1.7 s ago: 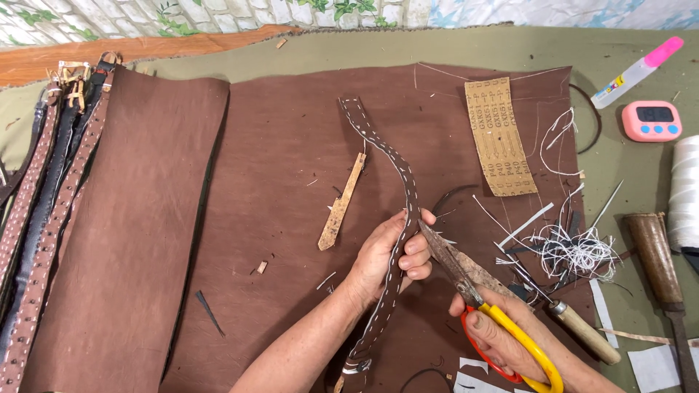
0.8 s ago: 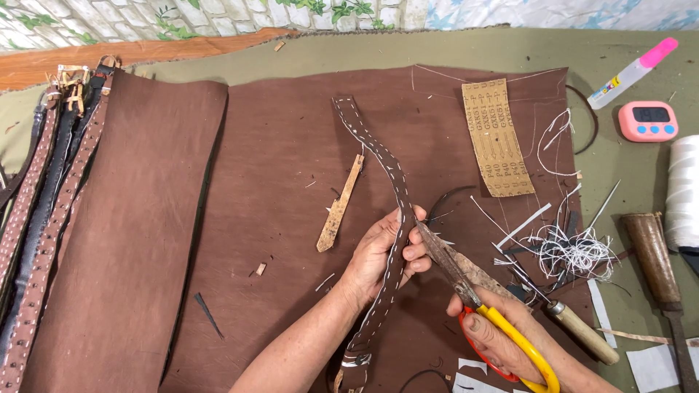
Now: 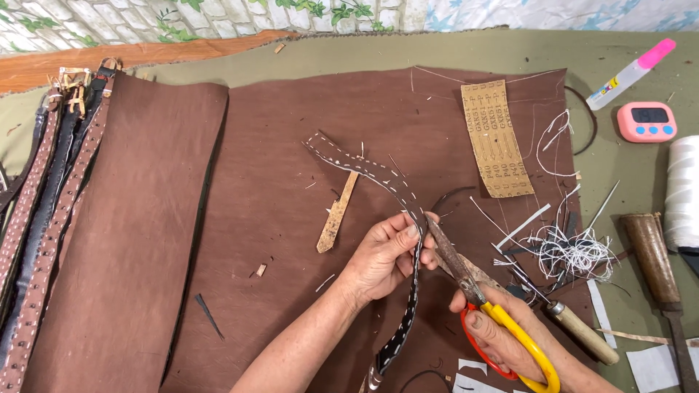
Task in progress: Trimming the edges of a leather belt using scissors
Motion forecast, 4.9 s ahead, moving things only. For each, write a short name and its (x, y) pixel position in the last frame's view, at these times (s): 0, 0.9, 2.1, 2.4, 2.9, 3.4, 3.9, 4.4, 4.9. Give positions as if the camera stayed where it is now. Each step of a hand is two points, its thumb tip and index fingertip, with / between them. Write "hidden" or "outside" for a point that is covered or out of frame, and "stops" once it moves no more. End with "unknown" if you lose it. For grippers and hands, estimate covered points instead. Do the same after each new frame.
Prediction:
scissors with red and yellow handles: (477, 298) (492, 280) (472, 291) (471, 291) (472, 292) (471, 292) (472, 294) (475, 295) (479, 296)
left hand: (418, 232)/(436, 220) (420, 236)/(429, 237) (409, 214)/(417, 219) (407, 214)/(415, 214) (406, 213)/(415, 213) (408, 214)/(414, 213) (414, 221)/(414, 215) (412, 222)/(417, 225) (412, 221)/(417, 227)
right hand: (465, 315)/(455, 311) (477, 289)/(466, 288) (475, 287)/(448, 309) (482, 288)/(448, 305) (491, 287)/(447, 309) (486, 287)/(446, 308) (469, 296)/(452, 310) (467, 296)/(457, 319) (463, 299)/(463, 321)

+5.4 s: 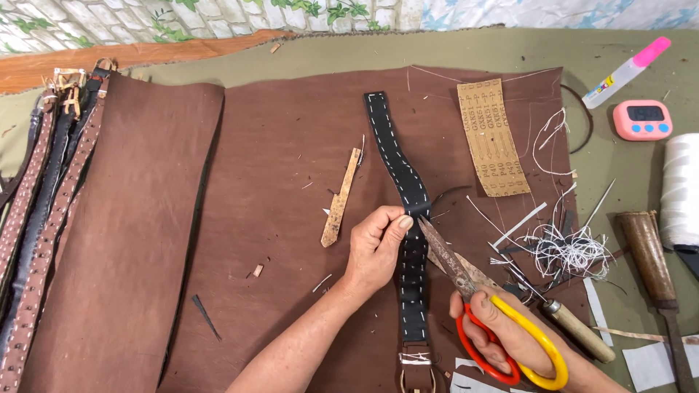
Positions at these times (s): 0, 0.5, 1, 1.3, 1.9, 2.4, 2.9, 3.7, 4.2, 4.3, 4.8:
right hand: (476, 293)/(454, 317) (460, 298)/(458, 321) (464, 302)/(454, 322) (448, 301)/(454, 317) (452, 310)/(467, 333) (460, 306)/(446, 315) (456, 305)/(454, 327) (477, 313)/(459, 314) (474, 314)/(459, 307) (476, 318)/(459, 312) (458, 329)/(472, 307)

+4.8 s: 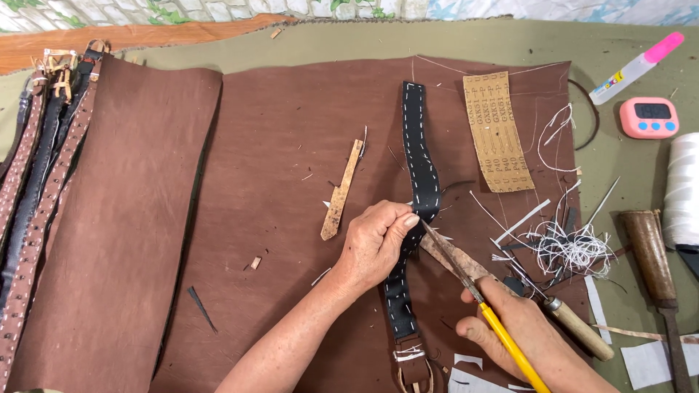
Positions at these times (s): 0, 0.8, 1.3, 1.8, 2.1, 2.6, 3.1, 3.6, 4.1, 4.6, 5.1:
leather belt with white stitching: (414, 231) (413, 238) (416, 236) (415, 234) (416, 236) (415, 239) (417, 238) (419, 237) (426, 239) (421, 239) (419, 239)
scissors with red and yellow handles: (478, 298) (479, 299) (480, 298) (478, 294) (480, 297) (491, 303) (476, 302) (478, 304) stops
left hand: (412, 217)/(413, 220) (409, 212)/(410, 230) (412, 215)/(411, 230) (409, 211)/(410, 225) (412, 215)/(410, 229) (412, 217)/(414, 230) (408, 214)/(415, 221) (410, 216)/(416, 217) (416, 222)/(421, 227) (413, 220)/(411, 233) (414, 222)/(409, 236)
right hand: (458, 324)/(472, 302) (458, 321)/(467, 306) (459, 311)/(477, 309) (464, 307)/(460, 307) (464, 308)/(463, 313) (490, 307)/(480, 339) (482, 305)/(452, 316) (488, 301)/(453, 324) (472, 308)/(454, 328) (479, 313)/(470, 334) (473, 319)/(460, 325)

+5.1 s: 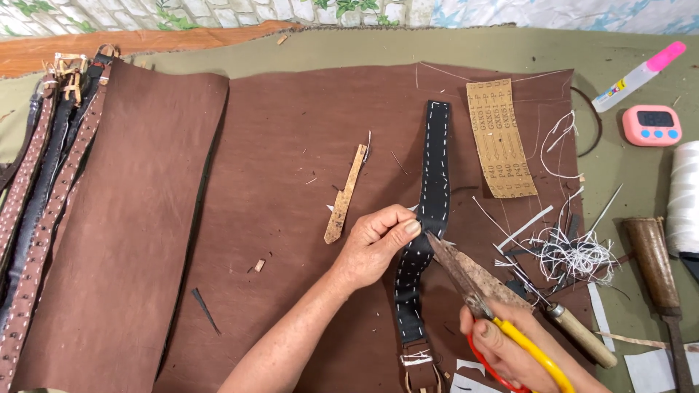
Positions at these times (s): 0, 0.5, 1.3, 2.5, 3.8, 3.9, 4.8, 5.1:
left hand: (417, 225)/(411, 239) (412, 223)/(408, 237) (411, 218)/(415, 226) (414, 218)/(419, 230) (415, 234)/(417, 243) (415, 234)/(415, 245) (416, 231)/(419, 243) (417, 222)/(424, 226)
right hand: (475, 323)/(462, 329) (482, 318)/(463, 333) (479, 309)/(457, 320) (496, 316)/(457, 319) (487, 317)/(465, 345) (486, 320)/(464, 346) (475, 323)/(470, 341) (479, 317)/(461, 309)

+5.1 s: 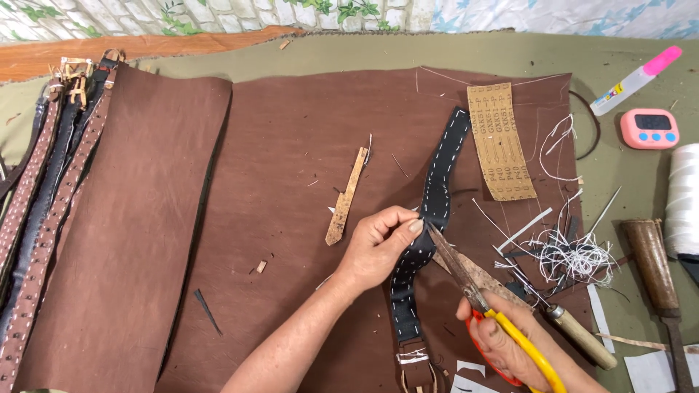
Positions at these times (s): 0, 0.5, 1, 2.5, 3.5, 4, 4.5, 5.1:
leather belt with white stitching: (422, 246) (412, 239) (425, 242) (445, 242) (440, 239) (426, 239) (430, 243) (431, 245)
scissors with red and yellow handles: (482, 307) (483, 308) (478, 313) (479, 313) (484, 301) (492, 310) (496, 309) (500, 316)
left hand: (419, 224)/(425, 228) (400, 207)/(408, 204) (413, 222)/(420, 217) (430, 251)/(428, 240) (425, 244)/(425, 236) (413, 225)/(418, 219) (418, 228)/(433, 221) (420, 233)/(425, 236)
right hand: (480, 319)/(462, 311) (491, 323)/(458, 316) (473, 329)/(457, 315) (456, 322)/(489, 310) (470, 304)/(482, 297) (525, 319)/(466, 329) (531, 311)/(479, 339) (526, 319)/(481, 348)

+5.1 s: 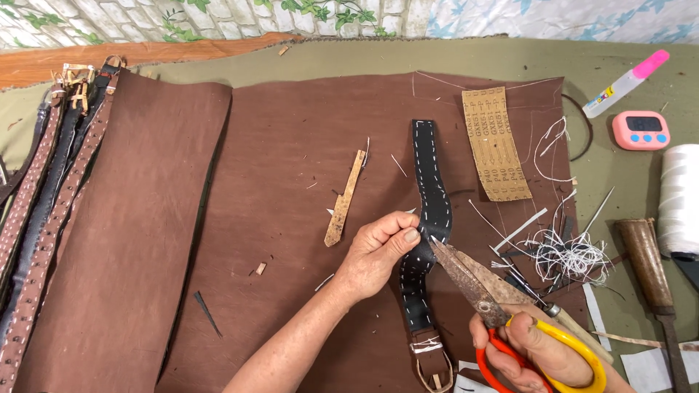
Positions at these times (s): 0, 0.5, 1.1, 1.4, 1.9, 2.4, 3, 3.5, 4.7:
left hand: (416, 233)/(421, 236) (417, 233)/(422, 237) (421, 239)/(429, 237) (422, 236)/(428, 237) (414, 225)/(423, 220) (417, 229)/(421, 227) (417, 228)/(422, 234) (421, 230)/(429, 231) (418, 228)/(421, 235)
right hand: (521, 316)/(478, 346) (512, 321)/(484, 348) (518, 316)/(478, 345) (519, 325)/(485, 351) (526, 320)/(465, 334) (492, 329)/(460, 326) (495, 327)/(463, 323) (498, 329)/(465, 323) (492, 323)/(463, 324)

